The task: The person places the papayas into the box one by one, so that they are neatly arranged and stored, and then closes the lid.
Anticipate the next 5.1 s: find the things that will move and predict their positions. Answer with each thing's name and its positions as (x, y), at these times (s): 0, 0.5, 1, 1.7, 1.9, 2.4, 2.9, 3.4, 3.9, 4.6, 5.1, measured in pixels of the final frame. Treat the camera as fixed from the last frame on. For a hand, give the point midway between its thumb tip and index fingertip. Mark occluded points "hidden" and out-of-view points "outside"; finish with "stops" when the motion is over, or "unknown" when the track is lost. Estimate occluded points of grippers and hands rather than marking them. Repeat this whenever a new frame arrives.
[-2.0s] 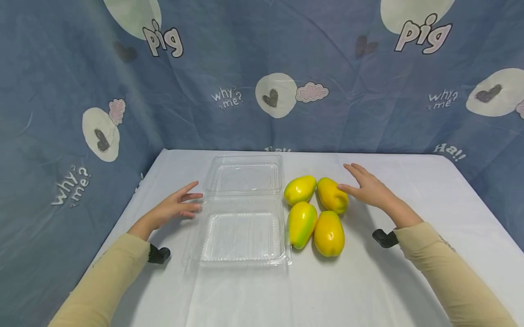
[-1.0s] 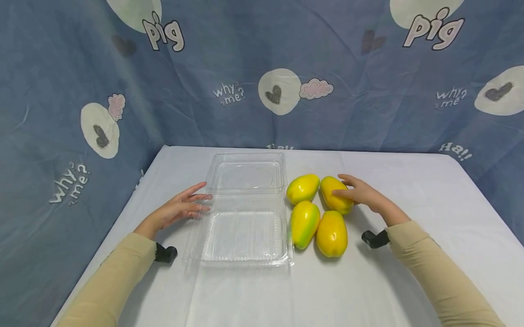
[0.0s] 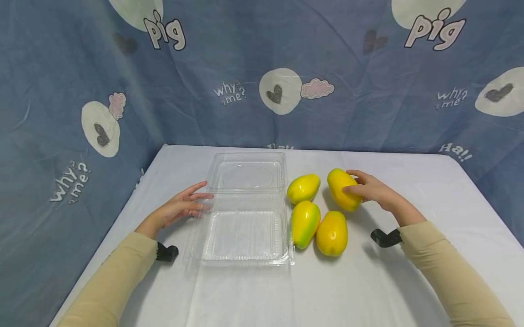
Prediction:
yellow papaya: (345, 190) (340, 179) (326, 170) (305, 163) (296, 162) (269, 166) (252, 173) (239, 183) (229, 193) (224, 206) (224, 209)
right hand: (336, 180) (332, 169) (319, 162) (299, 156) (289, 156) (260, 159) (244, 165) (231, 177) (220, 188) (214, 200) (214, 204)

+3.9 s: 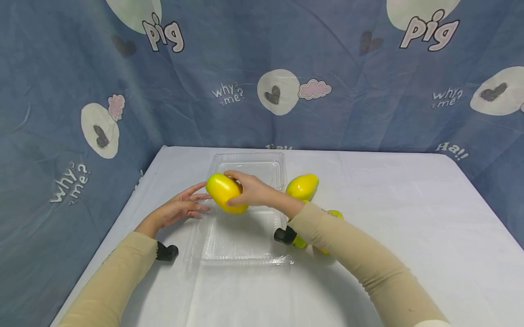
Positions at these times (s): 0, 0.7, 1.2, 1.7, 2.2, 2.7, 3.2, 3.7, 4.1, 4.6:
yellow papaya: (228, 193) (223, 207) (223, 209) stops
right hand: (219, 188) (213, 200) (213, 205) (214, 205) (213, 207) (216, 203) (237, 191) (267, 191) (291, 195) (316, 204)

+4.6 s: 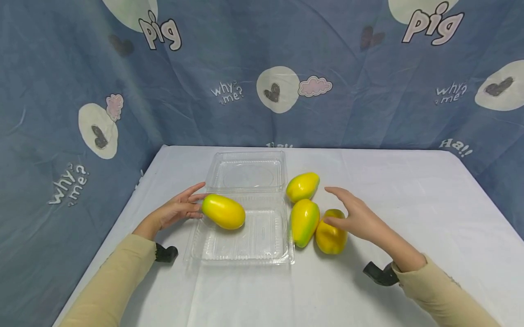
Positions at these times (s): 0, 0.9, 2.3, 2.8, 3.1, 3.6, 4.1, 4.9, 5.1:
yellow papaya: (331, 233) (331, 233) (330, 240) (332, 238) (335, 232) (337, 218) (328, 205) (298, 196) (291, 194)
right hand: (316, 204) (325, 216) (327, 231) (329, 229) (332, 224) (335, 209) (326, 198) (299, 191) (292, 189)

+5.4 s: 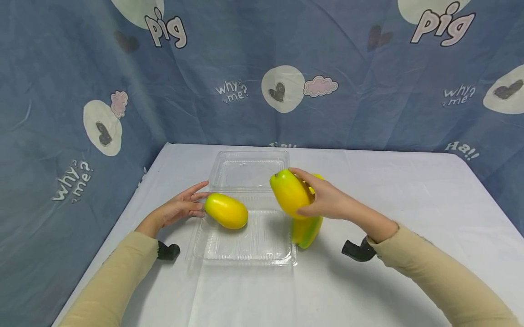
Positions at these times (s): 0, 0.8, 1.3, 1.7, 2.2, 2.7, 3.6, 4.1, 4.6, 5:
yellow papaya: (292, 194) (271, 195) (264, 199) (262, 204) (262, 207) (263, 209) stops
right hand: (284, 190) (264, 192) (257, 197) (253, 203) (254, 205) (255, 208) (257, 207) (272, 204) (287, 214) (293, 218)

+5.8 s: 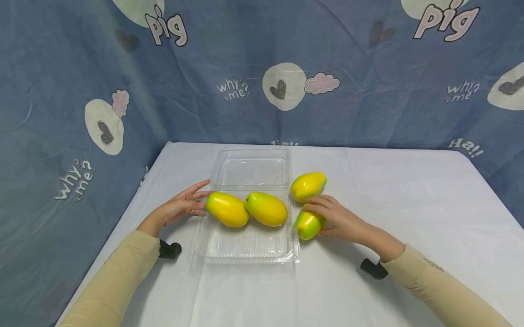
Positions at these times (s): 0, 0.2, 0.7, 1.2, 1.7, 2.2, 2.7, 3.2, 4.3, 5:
yellow papaya with green stripe: (310, 223) (311, 223) (315, 218) (318, 213) (315, 211) (296, 205) (273, 207) (260, 210) (233, 226) (224, 232)
right hand: (303, 221) (304, 222) (308, 219) (313, 212) (308, 209) (289, 204) (268, 206) (253, 209) (226, 225) (218, 232)

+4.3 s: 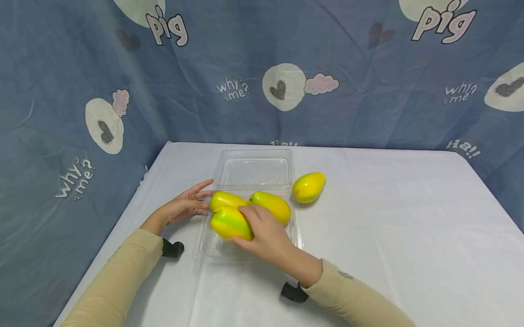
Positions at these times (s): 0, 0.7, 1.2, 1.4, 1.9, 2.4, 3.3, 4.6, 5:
yellow papaya with green stripe: (233, 225) (224, 232) (222, 235) (221, 236) stops
right hand: (226, 224) (218, 231) (215, 234) (213, 236) (213, 237) (213, 237) (251, 202) (309, 172) (305, 179)

